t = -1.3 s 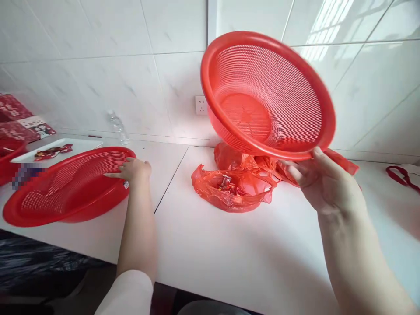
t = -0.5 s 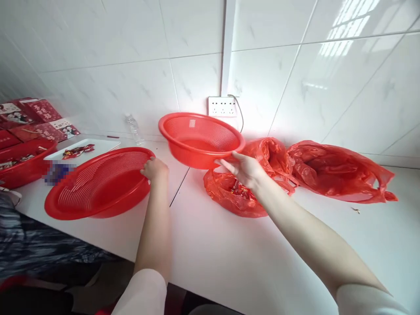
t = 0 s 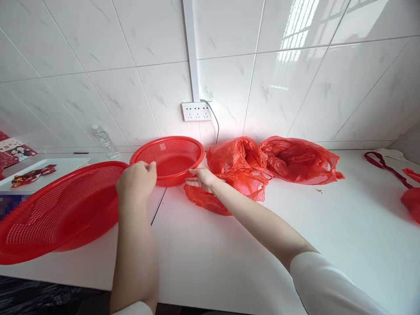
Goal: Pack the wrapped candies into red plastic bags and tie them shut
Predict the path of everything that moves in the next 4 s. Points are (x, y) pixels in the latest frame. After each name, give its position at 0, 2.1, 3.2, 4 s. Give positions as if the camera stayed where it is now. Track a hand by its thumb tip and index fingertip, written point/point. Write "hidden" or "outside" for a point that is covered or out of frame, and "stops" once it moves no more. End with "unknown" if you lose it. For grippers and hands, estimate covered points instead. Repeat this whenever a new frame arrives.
red plastic bag: (223, 192) (243, 173) (240, 201) (244, 186)
right hand: (190, 169)/(188, 165) (256, 180)/(245, 158) (231, 180)/(222, 174) (237, 163)/(228, 164)

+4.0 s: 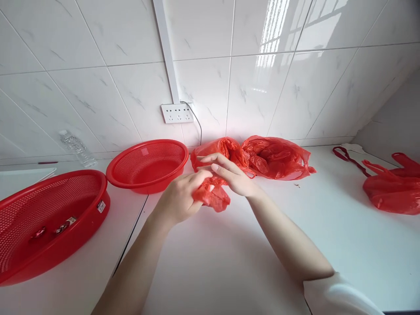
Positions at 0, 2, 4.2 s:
red plastic bag: (211, 192) (376, 180) (367, 175)
bunch of wrapped candies: (56, 228) hidden (33, 245)
left hand: (209, 188)/(214, 180) (197, 200)/(200, 193) (101, 206)/(94, 210)
right hand: (213, 167)/(205, 168) (374, 165)/(365, 167) (288, 138)/(284, 150)

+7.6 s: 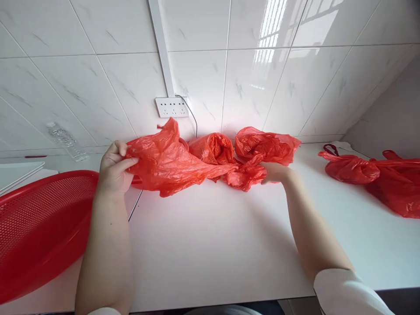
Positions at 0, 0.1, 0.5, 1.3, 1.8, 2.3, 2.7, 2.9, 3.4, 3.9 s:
small red plastic colander: (136, 179) (136, 179) (136, 179) (136, 179) (136, 179) (136, 179) (136, 179) (136, 179) (144, 162) (164, 145)
red plastic bag: (169, 163) (179, 162) (191, 169) (207, 212) (221, 194) (205, 205) (205, 209) (210, 200) (201, 201) (212, 199)
crumpled red plastic bag: (245, 175) (256, 178) stops
bunch of wrapped candies: hidden hidden hidden (157, 162) (157, 162) (157, 162) (157, 162) (157, 162) (157, 162) (171, 150)
left hand: (138, 159)/(122, 156) (147, 161)/(134, 151) (166, 165)/(167, 150) (199, 196)/(190, 205) (200, 195)/(201, 198) (177, 212)/(192, 197) (180, 194)/(174, 182) (182, 192)/(178, 198) (183, 190)/(181, 196) (179, 187)/(179, 191)

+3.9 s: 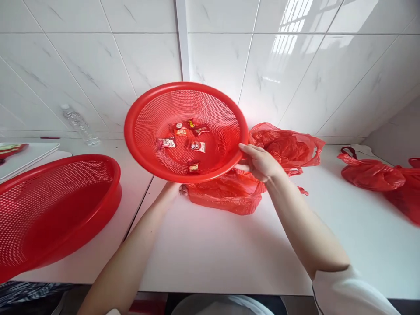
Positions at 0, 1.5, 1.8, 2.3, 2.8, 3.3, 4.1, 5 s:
small red plastic colander: (186, 132) (227, 91) (208, 103) (157, 151) stops
red plastic bag: (223, 192) (214, 188) (216, 191) (211, 197) (214, 193) (230, 163) (223, 184) (231, 186)
bunch of wrapped candies: (184, 140) (209, 192) (209, 192) (209, 192) (209, 192) hidden hidden hidden
left hand: (191, 177)/(190, 181) (184, 174)/(183, 176) (186, 178)/(188, 177) (189, 200)/(192, 197) (188, 176)/(189, 181) (170, 123)/(164, 99) (224, 144)/(232, 162) (231, 164)/(233, 173)
right hand: (239, 146)/(232, 146) (290, 142)/(284, 140) (252, 144)/(246, 144) (187, 162)/(185, 162) (225, 174)/(230, 169) (302, 118)/(300, 116) (239, 156)/(234, 152) (239, 154)/(225, 147)

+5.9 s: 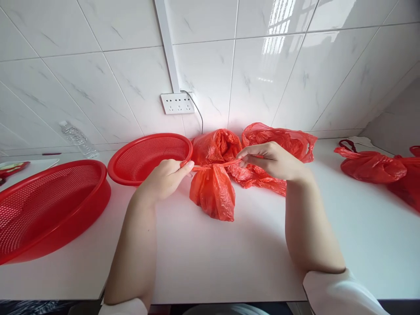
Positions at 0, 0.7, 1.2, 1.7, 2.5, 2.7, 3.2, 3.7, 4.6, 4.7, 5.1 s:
red plastic bag: (213, 189) (221, 189) (234, 202) (274, 198) (406, 188) stops
red plastic bag: hidden hidden hidden hidden (229, 172) (219, 168) (177, 146) (210, 156) (211, 197) (225, 208) (222, 199)
crumpled red plastic bag: (261, 178) (261, 178) (261, 178) (261, 178) (261, 178) (261, 178) (276, 191) (311, 195) stops
left hand: (194, 164)/(192, 180) (208, 187)/(204, 171) (218, 186)/(215, 190) (209, 183)/(207, 181) (228, 183)/(221, 159) (218, 167)/(214, 168) (175, 138)/(176, 151) (206, 156)/(205, 153) (187, 162)/(196, 160) (213, 187)/(221, 190) (198, 208)/(202, 207)
right hand: (244, 159)/(237, 165) (237, 172)/(232, 163) (237, 193)/(241, 191) unknown

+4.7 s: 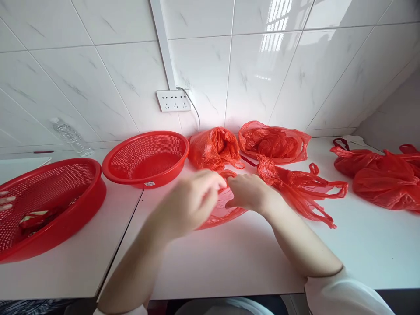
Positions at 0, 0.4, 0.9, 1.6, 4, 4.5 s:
large red plastic colander: (46, 207) (46, 207) (46, 207) (46, 207) hidden (22, 216)
red plastic bag: (220, 206) (217, 197) (209, 192) (201, 206) (200, 180) (203, 178)
left hand: (207, 185)/(215, 188) (193, 206)/(198, 205) (189, 204)/(193, 200) (90, 188)/(80, 180) unknown
right hand: (228, 203)/(231, 192) (239, 184)/(239, 189) (233, 199)/(225, 190) (189, 182)/(182, 164) (219, 165)/(216, 160) (244, 167)/(243, 163)

